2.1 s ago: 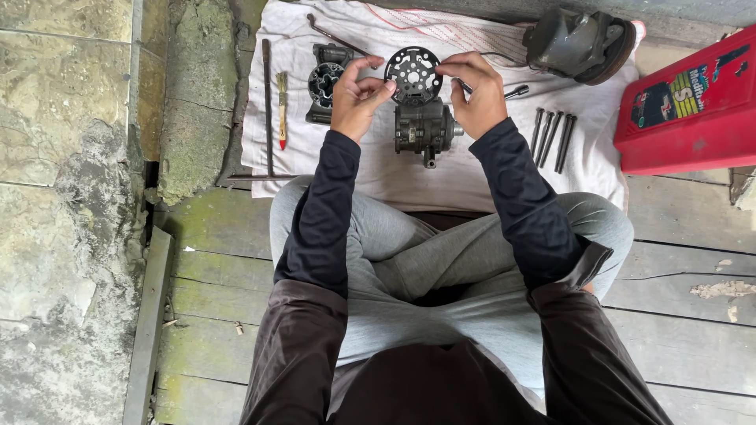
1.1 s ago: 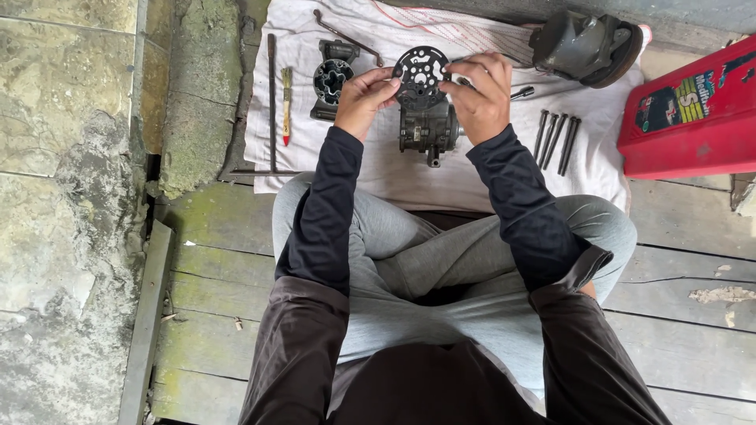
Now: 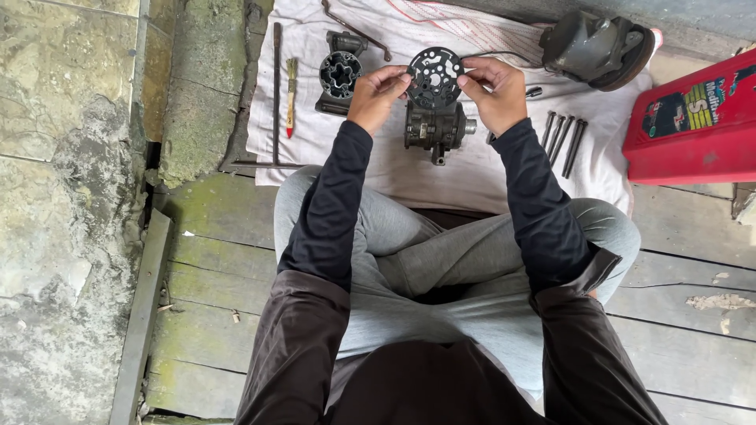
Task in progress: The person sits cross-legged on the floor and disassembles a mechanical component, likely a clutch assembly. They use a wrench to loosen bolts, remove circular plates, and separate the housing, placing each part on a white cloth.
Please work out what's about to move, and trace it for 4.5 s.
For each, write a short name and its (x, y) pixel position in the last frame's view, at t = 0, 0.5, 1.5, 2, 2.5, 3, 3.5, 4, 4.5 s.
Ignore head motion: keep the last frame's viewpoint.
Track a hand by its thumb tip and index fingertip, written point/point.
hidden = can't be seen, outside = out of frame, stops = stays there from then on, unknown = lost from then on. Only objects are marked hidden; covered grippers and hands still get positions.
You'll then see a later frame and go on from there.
thin black perforated gasket disc: (435, 76) (366, 42) (408, 35) outside (296, 19) (305, 26) (311, 27) (314, 25) (314, 31)
left hand: (409, 82)/(411, 71) (351, 64)/(349, 64) (397, 50)/(400, 48) (347, 17)/(346, 10) (288, 40)/(288, 37) (299, 44)/(298, 43) (305, 47)/(306, 53) (304, 24)/(299, 20) (396, 153)/(395, 118)
right hand: (461, 84)/(463, 64) (469, 82)/(470, 67) (477, 111)/(469, 100) (472, 109)/(466, 98) (472, 111)/(465, 100) (472, 111)/(465, 100) (472, 118)/(469, 104) (460, 125)/(468, 101) (453, 124)/(468, 102)

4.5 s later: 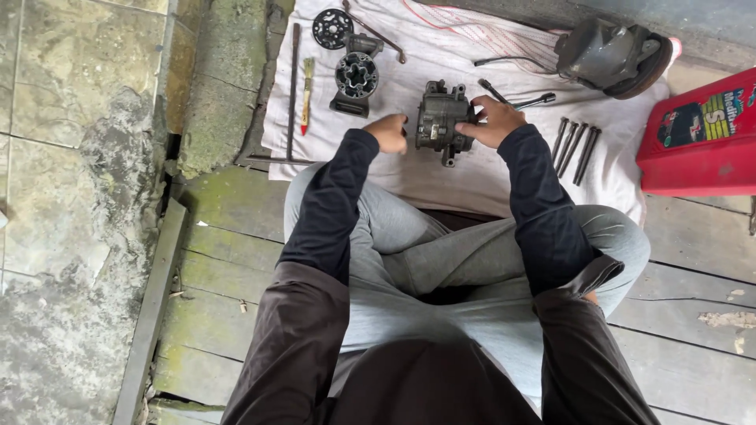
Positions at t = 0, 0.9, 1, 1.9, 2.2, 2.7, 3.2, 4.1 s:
grey metal valve plate with holes: hidden (422, 124) (421, 124) (421, 87) (426, 85) (430, 82) (436, 85) (455, 83)
left hand: (403, 153)/(404, 119) (430, 113)/(417, 122) (430, 115)/(419, 123) (429, 117)/(409, 53) (431, 116)/(414, 48) (407, 74)/(436, 67) (412, 79)/(439, 71) (423, 88)/(431, 75)
right hand: (460, 126)/(476, 105) (469, 137)/(474, 111) (470, 135)/(475, 111) (460, 140)/(468, 108) (457, 141)/(469, 106) (429, 134)/(451, 51) (418, 124)/(455, 45) (443, 121)/(468, 49)

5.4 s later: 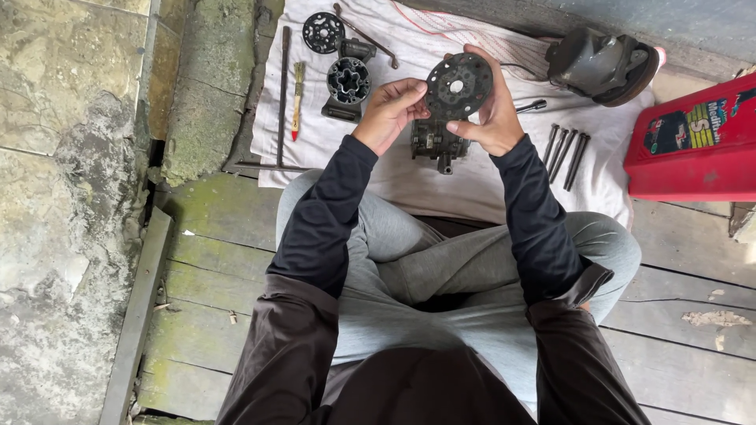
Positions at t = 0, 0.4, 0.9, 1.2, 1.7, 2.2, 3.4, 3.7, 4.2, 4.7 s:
grey metal valve plate with holes: (458, 86) (435, 68) (377, 44) (371, 42) (343, 43) (316, 38) (312, 38) (391, 36) (399, 38) (403, 34)
left hand: (420, 90)/(428, 90) (406, 78)/(410, 73) (359, 58)/(365, 58) (352, 57)/(358, 57) (323, 55)/(327, 51) (298, 46)/(300, 40) (297, 59)/(301, 55) (374, 42)/(379, 47) (379, 19)/(371, 24) (388, 12)/(389, 9)
right hand: (449, 129)/(466, 49) (449, 135)/(475, 50) (442, 160)/(443, 105) (455, 160)/(451, 103) (461, 158)/(456, 100) (461, 157)/(455, 101) (457, 159)/(451, 102) (458, 160)/(452, 101) (457, 164)/(451, 106) (449, 150)/(453, 95)

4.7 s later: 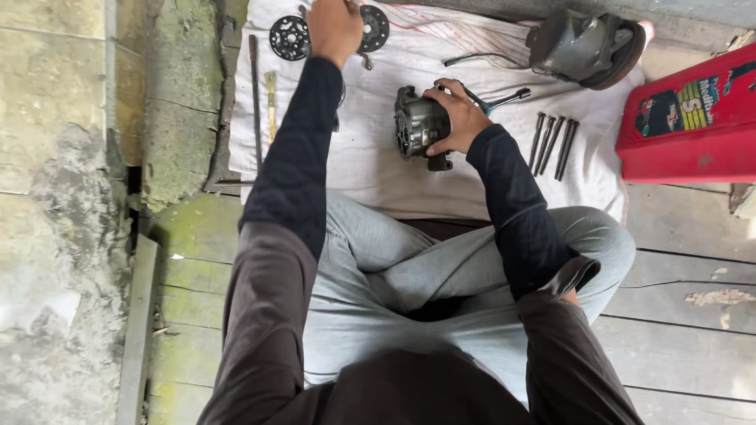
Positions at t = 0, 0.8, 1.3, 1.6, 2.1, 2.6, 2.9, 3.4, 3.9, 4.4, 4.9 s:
long T-handle socket wrench: (255, 112) (255, 112) (255, 112) (255, 112) (255, 112) (255, 112) (255, 112) (255, 112) (256, 104) (251, 92) (322, 38)
Y-shaped three-way socket wrench: (486, 107) (486, 107) (486, 107) (486, 107) (486, 107) (486, 107) (487, 108) (488, 106) (485, 103) (507, 127) (507, 127)
left hand: (351, 5)/(352, 2) (413, 138)/(386, 106) (403, 138)/(376, 105) (409, 142)/(385, 91) (407, 143)/(409, 98) (400, 153)/(408, 101) (404, 136)/(381, 75) (263, 86)/(253, 79) (257, 129)/(251, 129) (246, 118)/(237, 117) (301, 86)/(281, 61)
right hand: (424, 148)/(424, 91) (424, 141)/(427, 76) (449, 151)/(447, 110) (435, 153)/(442, 101) (437, 158)/(438, 107) (481, 133)/(491, 99) (488, 119)/(487, 104) (487, 111)/(499, 93) (480, 98)/(483, 85) (441, 147)/(447, 96) (429, 145)/(444, 107)

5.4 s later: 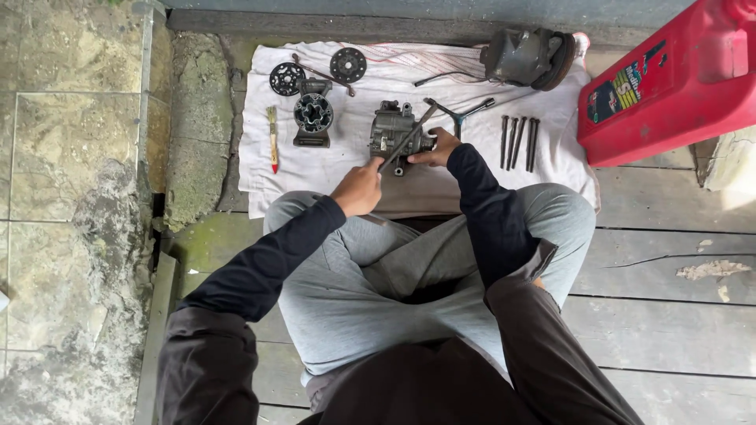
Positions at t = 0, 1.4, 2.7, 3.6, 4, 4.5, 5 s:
long T-handle socket wrench: (391, 157) (463, 106) (499, 102) (415, 77) (393, 86) (292, 83) (300, 80)
left hand: (378, 176)/(383, 164) (400, 174)/(375, 113) (400, 137)/(367, 116) (416, 148)/(425, 131) (410, 155)/(412, 152) (331, 120)/(332, 109) (335, 123)/(335, 113)
right hand: (407, 159)/(430, 134) (486, 119)/(483, 119) (525, 114)/(529, 118) (416, 89)/(411, 86) (406, 105)/(402, 98) (394, 173)/(380, 114) (398, 156)/(402, 108)

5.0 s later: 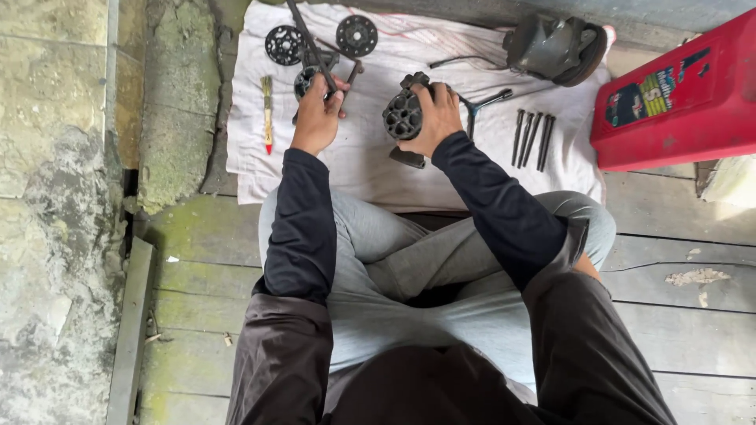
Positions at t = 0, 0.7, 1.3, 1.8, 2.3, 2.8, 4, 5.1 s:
grey metal compressor body with shaft: (413, 119) (400, 104) (425, 111) (417, 118) (418, 110) (423, 111) (422, 109) (435, 88)
long T-handle socket wrench: (310, 45) (309, 47) (318, 51) (329, 58) (361, 74) (357, 101) (357, 88) (370, 98)
left hand: (339, 97)/(340, 86) (337, 90)/(338, 88) (340, 92)/(341, 92) (344, 95)/(347, 91) (349, 95)/(343, 102) (337, 122)/(329, 128) (335, 125)/(331, 124) (342, 132)/(337, 134)
right hand: (403, 138)/(413, 86) (388, 119)/(420, 77) (426, 128)/(458, 82) (421, 132)/(428, 91) (423, 130)/(444, 95) (423, 137)/(451, 104) (420, 136)/(447, 94) (426, 120)/(465, 83)

